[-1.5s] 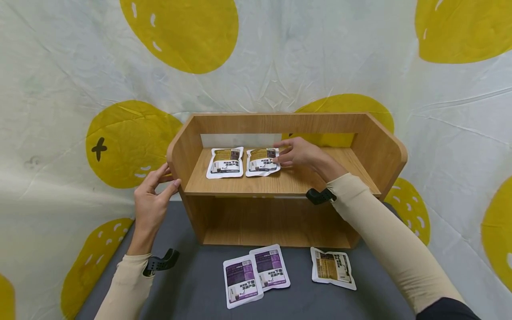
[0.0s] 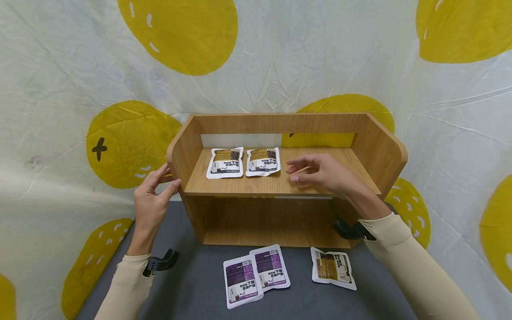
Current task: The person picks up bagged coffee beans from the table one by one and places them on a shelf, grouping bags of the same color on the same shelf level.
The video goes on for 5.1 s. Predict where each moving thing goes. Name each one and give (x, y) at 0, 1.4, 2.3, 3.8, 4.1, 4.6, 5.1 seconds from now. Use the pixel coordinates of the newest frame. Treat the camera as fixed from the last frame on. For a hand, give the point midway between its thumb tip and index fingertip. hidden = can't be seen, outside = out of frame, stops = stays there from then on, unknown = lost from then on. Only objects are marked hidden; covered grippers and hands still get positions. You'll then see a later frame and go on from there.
yellow and white coffee bag: (333, 268) (333, 268) (333, 268) (319, 276) stops
right hand: (295, 171) (313, 239) (329, 253) (319, 261) (318, 267) stops

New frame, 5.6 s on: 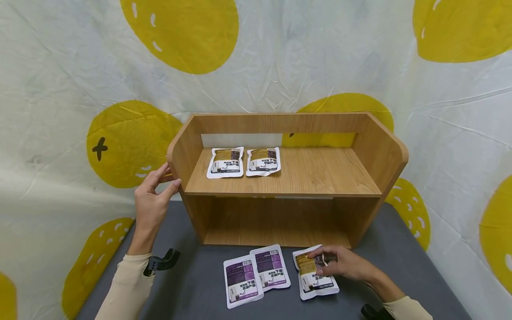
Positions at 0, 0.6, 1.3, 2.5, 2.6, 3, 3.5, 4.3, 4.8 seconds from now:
yellow and white coffee bag: (315, 272) (312, 263) (310, 239) (315, 187) (315, 182) (312, 170) (309, 162) (306, 162) (304, 161)
right hand: (320, 265) (317, 256) (318, 233) (325, 179) (325, 174) (323, 161) (319, 153) stops

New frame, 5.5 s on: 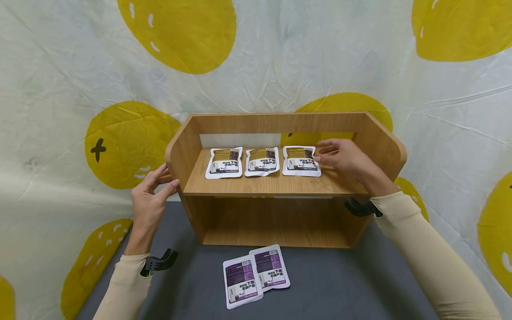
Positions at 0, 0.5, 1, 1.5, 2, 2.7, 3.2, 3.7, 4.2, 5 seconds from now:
right hand: (321, 152) (323, 157) (315, 177) (310, 198) (302, 218) (292, 236) (287, 244) (285, 254) (278, 263) (281, 272)

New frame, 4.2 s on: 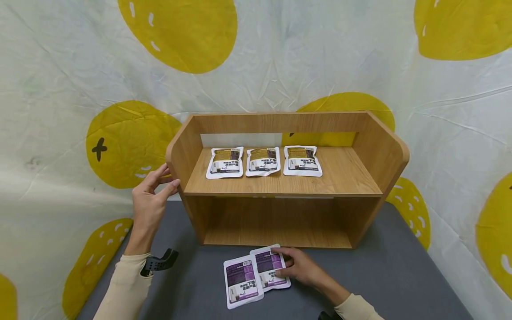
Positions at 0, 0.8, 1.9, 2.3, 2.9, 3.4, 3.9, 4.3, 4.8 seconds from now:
purple and white coffee bag: (270, 268) (273, 265) (270, 255) (259, 257) (247, 254) (241, 251) (235, 250) (232, 247) (229, 240)
right hand: (278, 263) (281, 272) (283, 262) (276, 263) (261, 260) (253, 257) (250, 259) (247, 260) (243, 257)

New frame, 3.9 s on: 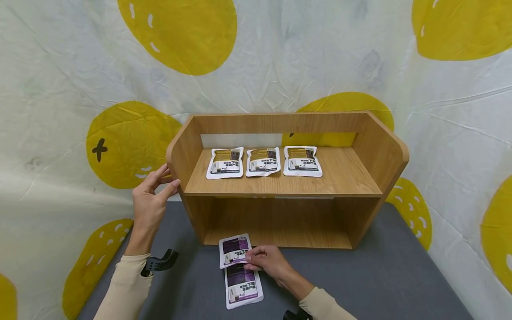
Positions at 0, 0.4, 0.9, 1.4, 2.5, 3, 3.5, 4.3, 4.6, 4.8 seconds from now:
purple and white coffee bag: (235, 251) (232, 247) (229, 240) (230, 233) (230, 225) stops
right hand: (251, 259) (247, 260) (244, 257) (243, 251) (247, 252) (257, 262) (261, 275) (257, 279) (256, 283) (256, 284)

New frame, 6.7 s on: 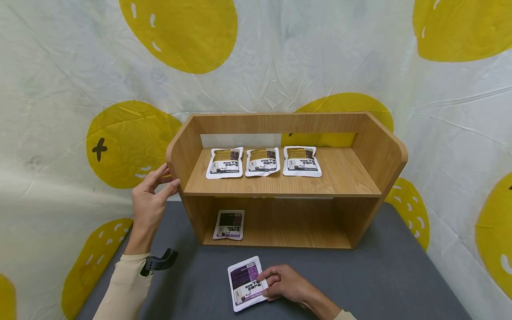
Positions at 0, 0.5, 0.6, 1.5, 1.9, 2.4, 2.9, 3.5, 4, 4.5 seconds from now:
purple and white coffee bag: (247, 284) (250, 276) (251, 274) (258, 252) (260, 247) (262, 241) (262, 239) (260, 238) (260, 231) (261, 229)
right hand: (265, 291) (267, 283) (268, 282) (273, 261) (274, 256) (277, 250) (277, 247) stops

